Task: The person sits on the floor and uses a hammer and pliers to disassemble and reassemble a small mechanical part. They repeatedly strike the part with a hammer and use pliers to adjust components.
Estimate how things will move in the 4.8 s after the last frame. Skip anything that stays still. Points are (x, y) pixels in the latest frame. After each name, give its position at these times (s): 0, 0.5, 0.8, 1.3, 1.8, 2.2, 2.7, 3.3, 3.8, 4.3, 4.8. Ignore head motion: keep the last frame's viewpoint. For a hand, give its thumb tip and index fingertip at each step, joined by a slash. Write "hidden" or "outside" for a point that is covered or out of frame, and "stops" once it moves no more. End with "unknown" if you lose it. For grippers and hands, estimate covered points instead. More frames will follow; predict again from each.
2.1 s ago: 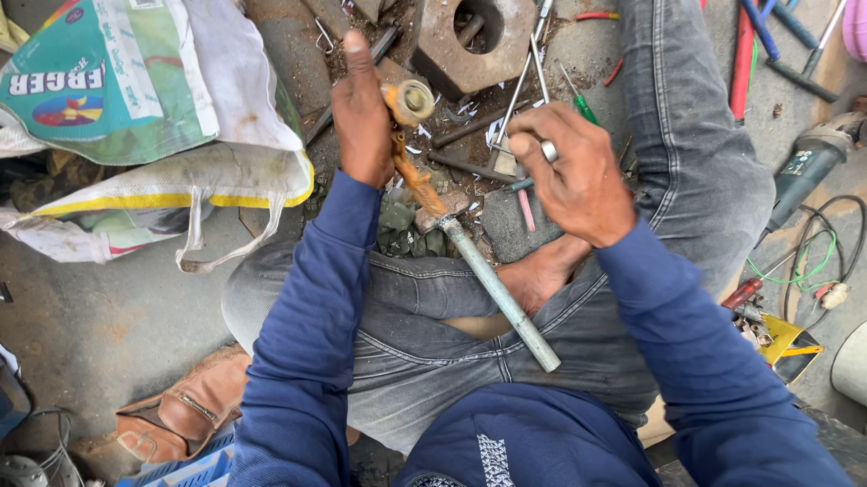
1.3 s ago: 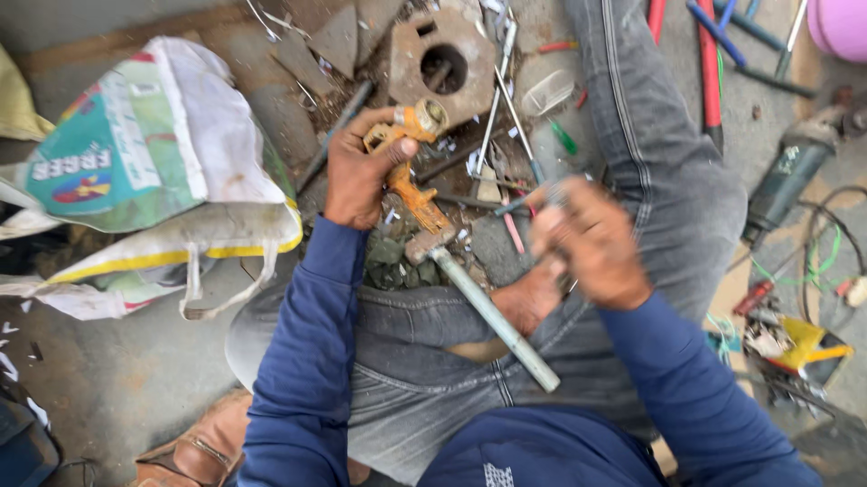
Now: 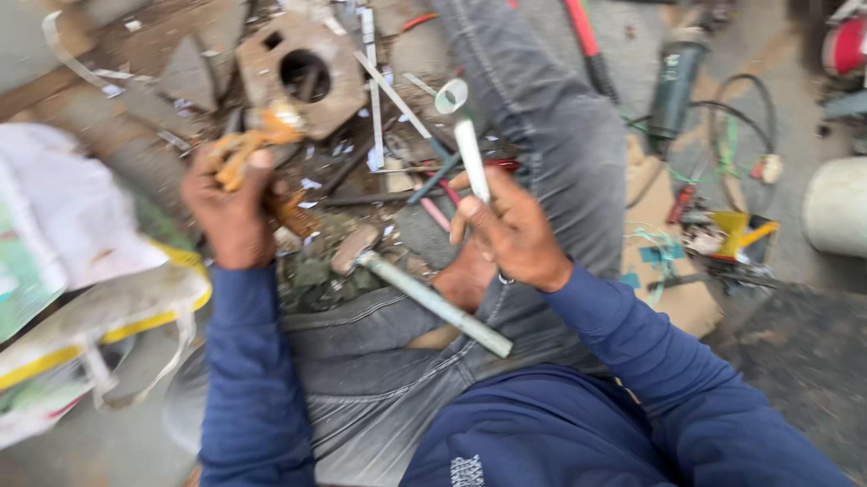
orange plastic spray gun body: (260, 162) (303, 165) (316, 172) (314, 164) (321, 215) (309, 191) (320, 179) (311, 200) (277, 175) (264, 155) (293, 166)
silver ring spanner: (475, 173) (409, 191) (410, 203) (410, 201) (411, 179) (415, 206) (425, 228) (414, 198) (461, 103) (382, 189) (400, 211)
small brass nozzle fitting: hidden hidden hidden hidden hidden (352, 167) hidden hidden (307, 129) hidden hidden
left hand: (264, 155)/(250, 148) (319, 172)/(290, 168) (332, 176)/(299, 169) (324, 170)/(298, 173) (304, 165)/(331, 190) (319, 189)/(318, 177) (347, 193)/(296, 192) (328, 185)/(332, 179) (294, 159)/(279, 140) (290, 162)/(261, 158) (304, 170)/(259, 169)
right hand: (468, 204)/(455, 189) (422, 226)/(407, 182) (419, 232)/(401, 187) (419, 233)/(399, 181) (440, 186)/(408, 154) (424, 238)/(418, 186) (427, 257)/(410, 213) (429, 214)/(407, 168) (453, 134)/(440, 80) (389, 209)/(376, 149) (395, 220)/(377, 166)

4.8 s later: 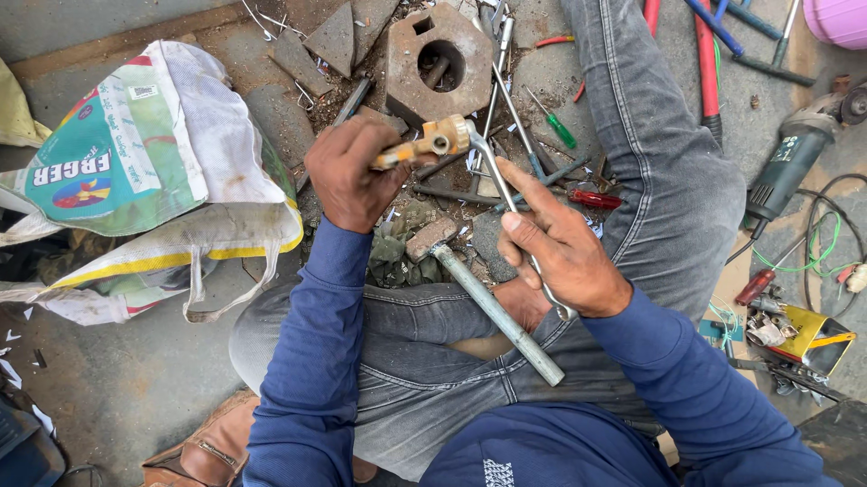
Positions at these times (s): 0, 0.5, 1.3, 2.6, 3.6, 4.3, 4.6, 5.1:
orange plastic spray gun body: (420, 145) (415, 144) (411, 184) (409, 166) stops
silver ring spanner: (516, 214) (502, 211) (499, 232) (495, 97) stops
left hand: (428, 151)/(391, 139) (431, 153)/(404, 129) (438, 187)/(426, 167) (438, 174)/(423, 155) (439, 169)/(425, 151) (434, 170)/(422, 154) (436, 172)/(419, 161) (436, 173)/(421, 163)
right hand: (507, 221)/(497, 166) (496, 230)/(498, 167) (488, 240)/(494, 225) (466, 181)/(477, 171) (472, 179)/(478, 167) (471, 182)/(477, 167) (469, 177)/(479, 168) (471, 185)/(477, 168)

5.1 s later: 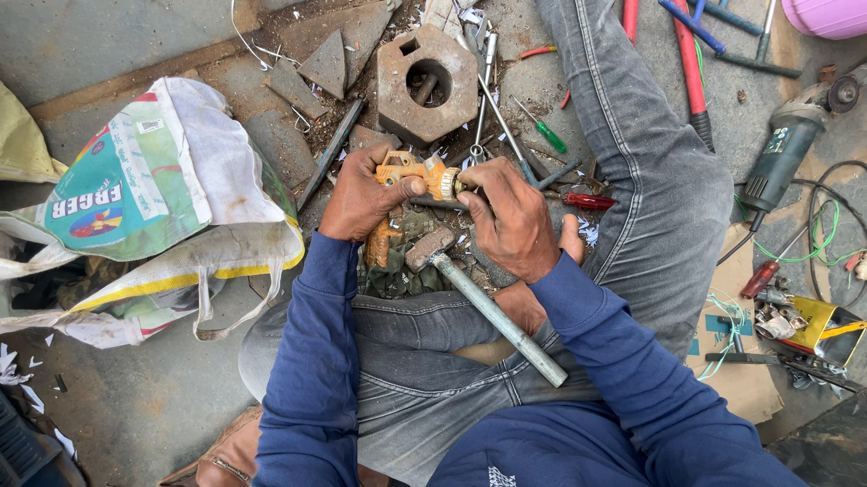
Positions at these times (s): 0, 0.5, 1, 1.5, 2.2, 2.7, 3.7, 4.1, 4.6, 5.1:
orange plastic spray gun body: (406, 177) (407, 178) (408, 176) (410, 177) (407, 177) (392, 177) hidden hidden hidden (332, 284)
small brass nozzle fitting: (459, 184) (459, 182) (462, 181) (467, 186) (480, 180) (488, 189) (659, 268) (687, 261) (705, 252) (713, 239)
left hand: (428, 184)/(414, 176) (430, 184)/(413, 172) (430, 184)/(407, 176) (422, 181)/(413, 174) (419, 181)/(414, 173) (404, 172)/(402, 168) (371, 142)/(387, 159) (340, 177)/(367, 194) (333, 199)/(368, 219) (311, 226)/(358, 245)
right hand: (462, 193)/(466, 178) (459, 191)/(468, 180) (462, 190)/(472, 173) (470, 192)/(475, 173) (486, 189)/(477, 168) (486, 200)/(486, 180) (660, 281)/(656, 251) (686, 278)/(695, 240) (703, 265)/(713, 232) (714, 247)/(715, 223)

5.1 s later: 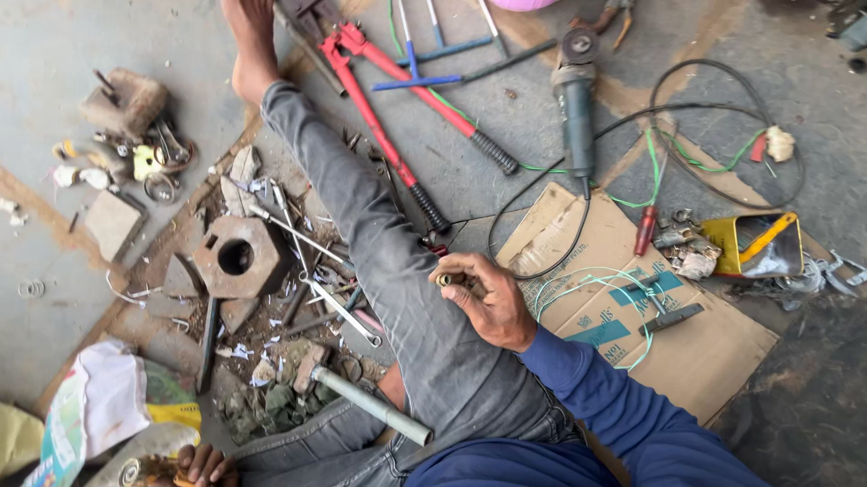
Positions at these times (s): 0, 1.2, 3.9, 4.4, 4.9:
orange plastic spray gun body: (156, 472) outside hidden hidden hidden
small brass nozzle fitting: (444, 280) (480, 263) (683, 225) hidden hidden
left hand: (121, 441)/(174, 431) (118, 473)/(180, 464) unknown
right hand: (444, 288)/(442, 264) (487, 269)/(476, 256) (683, 216)/(694, 201) (712, 223)/(708, 206) (733, 192)/(728, 176)

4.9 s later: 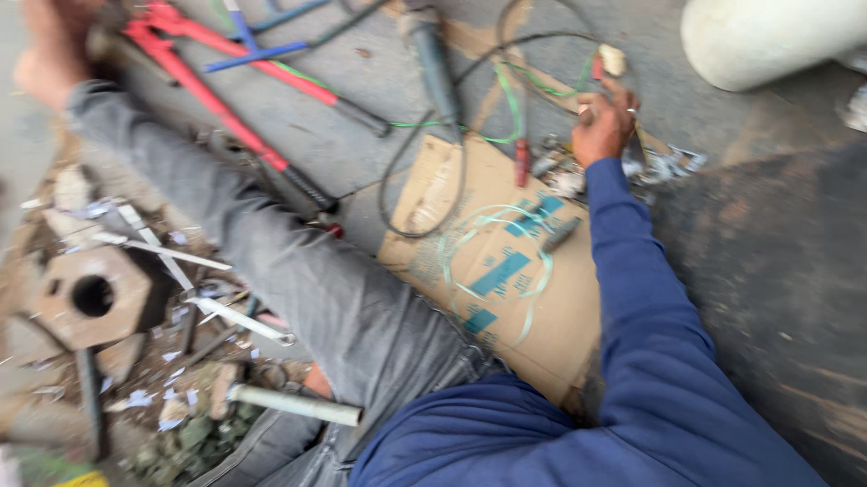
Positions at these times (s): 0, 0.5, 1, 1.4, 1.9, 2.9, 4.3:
orange plastic spray gun body: hidden (156, 482) outside outside outside outside outside
left hand: (33, 164)/(28, 140) outside/(129, 469) outside outside outside outside outside
right hand: (581, 108)/(572, 94) (177, 356)/(146, 353) outside outside (115, 484)/(102, 476) (123, 431)/(128, 419) (122, 421)/(127, 412)

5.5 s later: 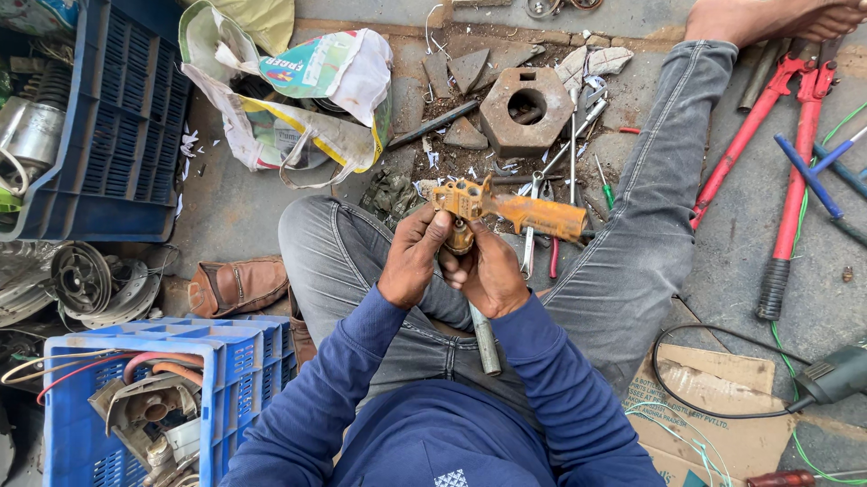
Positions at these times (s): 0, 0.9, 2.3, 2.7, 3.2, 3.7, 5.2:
orange plastic spray gun body: (490, 210) (417, 173) (413, 188) (409, 175) (439, 189) (453, 208) (478, 229)
pliers with red and pink handles: (549, 246) (546, 229) (492, 261) (541, 247) (472, 278) (472, 277) (468, 285)
left hand: (442, 215)/(462, 223) (402, 234)/(397, 205) (398, 240)/(392, 207) (397, 237)/(386, 209) (420, 249)/(414, 196) (425, 257)/(426, 202) (421, 211)/(424, 220)
right hand: (476, 217)/(450, 231) (544, 227)/(558, 225) (498, 263)/(489, 256) (532, 275)/(520, 231) (476, 309)/(466, 275) (479, 309)/(471, 259) (474, 303)/(477, 272)

